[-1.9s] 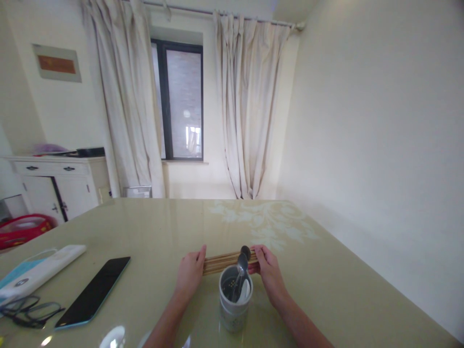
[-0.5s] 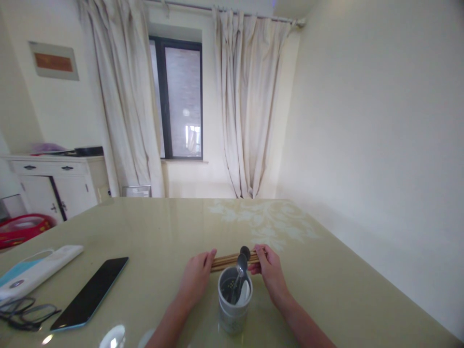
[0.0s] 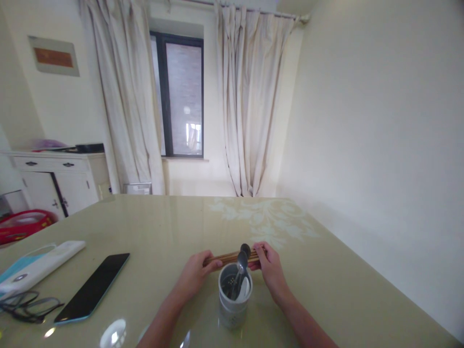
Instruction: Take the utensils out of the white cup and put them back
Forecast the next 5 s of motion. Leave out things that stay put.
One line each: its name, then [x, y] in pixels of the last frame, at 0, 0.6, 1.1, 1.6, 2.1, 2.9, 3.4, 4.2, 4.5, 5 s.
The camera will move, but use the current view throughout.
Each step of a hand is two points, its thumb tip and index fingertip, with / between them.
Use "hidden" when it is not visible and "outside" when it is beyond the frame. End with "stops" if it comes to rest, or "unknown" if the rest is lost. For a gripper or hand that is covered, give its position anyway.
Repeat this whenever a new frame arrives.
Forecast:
bundle of wooden chopsticks: [228, 258] [229, 259] [229, 257] [226, 257] [224, 256] [224, 256] [196, 257] [198, 259] [200, 257] [201, 256]
left hand: [220, 260]/[212, 270] [222, 263]/[225, 263] [221, 264]/[226, 253] [218, 260]/[226, 246] [218, 258]/[222, 249] [218, 257]/[223, 246] [188, 259]/[193, 258] [198, 267]/[200, 250] [197, 261]/[206, 249] [196, 257]/[187, 252]

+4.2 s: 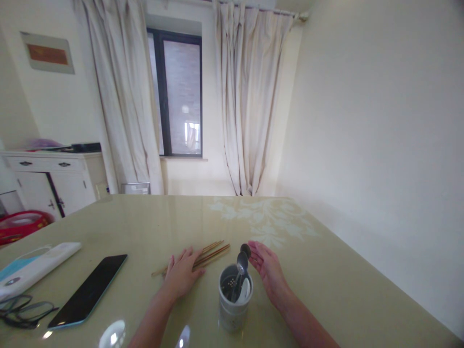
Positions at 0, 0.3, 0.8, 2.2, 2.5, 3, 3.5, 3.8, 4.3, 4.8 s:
large metal spoon: [243, 263] [243, 263] [243, 263] [248, 246] [211, 238] [203, 245] stops
slim round metal spoon: hidden hidden hidden [240, 264] [240, 264] [240, 264] [242, 267] [253, 262] [244, 247] [229, 240]
left hand: [198, 267]/[200, 250] [197, 261]/[205, 249] [195, 257]/[187, 252] [221, 258]/[227, 252] [200, 248]/[205, 250] [190, 251]/[192, 255] [191, 253]/[194, 253] [193, 256]/[195, 256] [211, 250]/[216, 240] [210, 248]/[217, 246]
right hand: [254, 242]/[250, 243] [254, 243]/[249, 244] [258, 240]/[247, 245] [251, 243]/[252, 246] [254, 242]/[250, 239] [242, 254]/[238, 257] [242, 254]/[242, 263] [265, 241]/[263, 247] [256, 244]/[257, 245] [249, 247]/[247, 242]

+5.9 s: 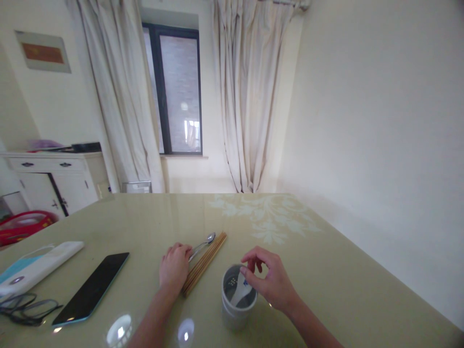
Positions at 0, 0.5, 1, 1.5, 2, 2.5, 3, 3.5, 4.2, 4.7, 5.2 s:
white utensil cup: [239, 298] [239, 298] [239, 298] [239, 298] [239, 298] [239, 298] [236, 281] [221, 258] [213, 253] stops
white ceramic soup spoon: [242, 287] [247, 273] [239, 252] [199, 233] [202, 238] stops
left hand: [188, 250]/[191, 252] [198, 245]/[202, 245] [224, 250]/[227, 247] [186, 238]/[189, 236] [188, 243]/[191, 241] [186, 246]/[192, 243] [229, 276]/[232, 249] [226, 260]/[217, 232] [228, 259]/[216, 234] unknown
right hand: [243, 268]/[242, 265] [257, 250]/[256, 258] [249, 244]/[247, 247] [248, 245]/[247, 251] [246, 248]/[245, 255] [246, 248]/[241, 257] [239, 306]/[235, 253] [234, 274]/[232, 249] [239, 264]/[239, 259] unknown

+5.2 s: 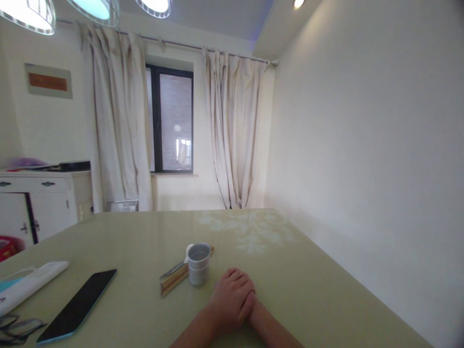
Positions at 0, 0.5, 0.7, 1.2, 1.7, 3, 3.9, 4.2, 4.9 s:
white utensil cup: [199, 264] [199, 264] [199, 260] [231, 276] [233, 276] [226, 285] stops
wooden chopstick: hidden hidden hidden hidden hidden [208, 275] [213, 249] [215, 248] [237, 253]

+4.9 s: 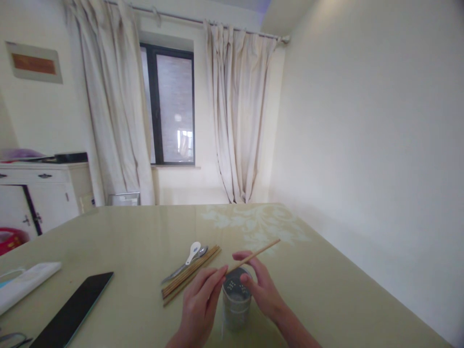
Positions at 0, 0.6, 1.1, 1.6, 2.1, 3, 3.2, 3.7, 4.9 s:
wooden chopstick: [248, 259] [270, 243] [250, 258] [244, 261] stops
wooden chopstick: hidden hidden hidden [235, 263] [272, 250] [252, 262] [252, 262] [252, 262] hidden
wooden chopstick: hidden hidden hidden hidden hidden [241, 262] [248, 254] [271, 251] hidden
left hand: [221, 281]/[228, 269] [195, 257]/[199, 253] [195, 276]/[199, 277] [224, 278]/[231, 276] [188, 273]/[191, 273] [223, 278]/[227, 283] [213, 268]/[217, 273] [189, 272]/[191, 274] [212, 270]/[216, 271]
right hand: [243, 275]/[236, 259] [273, 243]/[267, 241] [251, 253]/[244, 251] [236, 259]/[233, 264] [286, 236]/[282, 239] [238, 259]/[238, 265] [261, 242]/[258, 250] [283, 239]/[275, 235] [261, 243]/[257, 247]

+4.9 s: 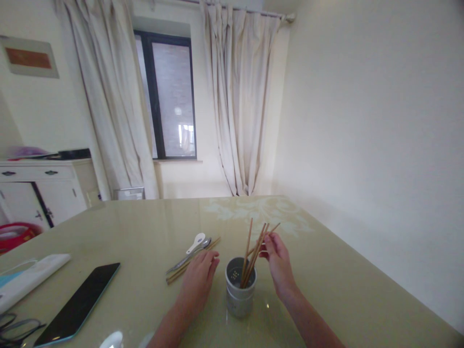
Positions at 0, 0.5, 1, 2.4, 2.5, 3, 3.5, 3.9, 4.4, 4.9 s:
large metal spoon: [188, 257] [188, 257] [188, 257] [188, 257] [188, 257] [188, 257] [188, 257] [202, 246] [252, 263] [254, 262]
wooden chopstick: [257, 246] [279, 243] [259, 256] hidden hidden hidden hidden hidden hidden hidden
wooden chopstick: hidden hidden [238, 252] [251, 250] hidden hidden hidden hidden hidden hidden
wooden chopstick: hidden hidden [193, 258] [206, 253] [207, 246] [242, 253] [286, 241] [258, 254] hidden hidden
left hand: [216, 259]/[219, 261] [195, 263]/[198, 265] [224, 265]/[229, 266] [197, 258]/[198, 262] [199, 255]/[201, 259] [225, 267]/[233, 263] [185, 263]/[192, 259] [192, 255]/[195, 258] [225, 277]/[233, 267] [192, 260]/[193, 259]
right hand: [264, 233]/[261, 238] [292, 229]/[284, 223] [248, 248]/[244, 251] [256, 246]/[256, 241] [266, 241]/[266, 243] [246, 247]/[243, 249] [298, 228]/[288, 223] [264, 239]/[256, 247] [254, 268]/[252, 256] [264, 246]/[262, 240]

